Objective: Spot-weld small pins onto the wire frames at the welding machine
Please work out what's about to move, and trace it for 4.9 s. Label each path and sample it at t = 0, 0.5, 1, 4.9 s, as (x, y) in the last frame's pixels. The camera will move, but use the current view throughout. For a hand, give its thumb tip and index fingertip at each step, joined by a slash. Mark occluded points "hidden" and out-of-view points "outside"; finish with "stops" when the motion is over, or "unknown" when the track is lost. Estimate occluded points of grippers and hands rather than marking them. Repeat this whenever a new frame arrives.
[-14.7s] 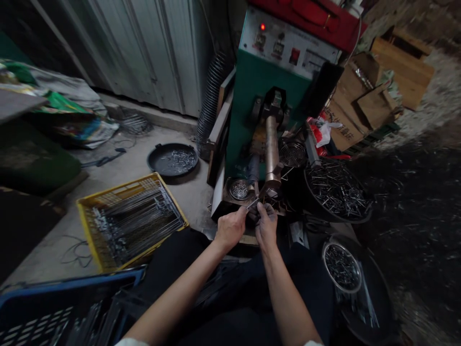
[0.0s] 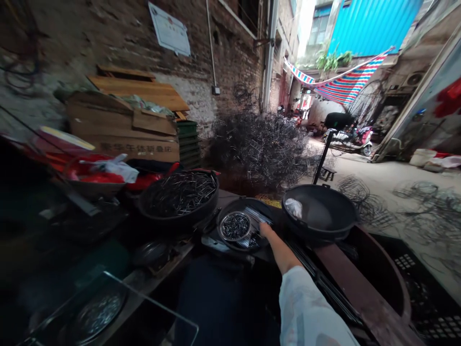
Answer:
thin straight metal rod: hidden (262, 226) outside (99, 247)

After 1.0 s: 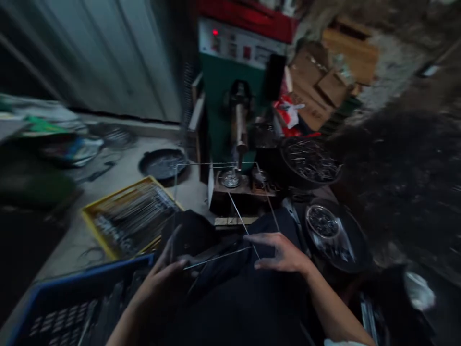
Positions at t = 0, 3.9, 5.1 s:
rectangular wire frame: (225, 210) (229, 150) (232, 146)
thin straight metal rod: (243, 225) (270, 156) (234, 151)
right hand: (256, 271)/(246, 237) (249, 182)/(251, 176) (244, 171)/(247, 170)

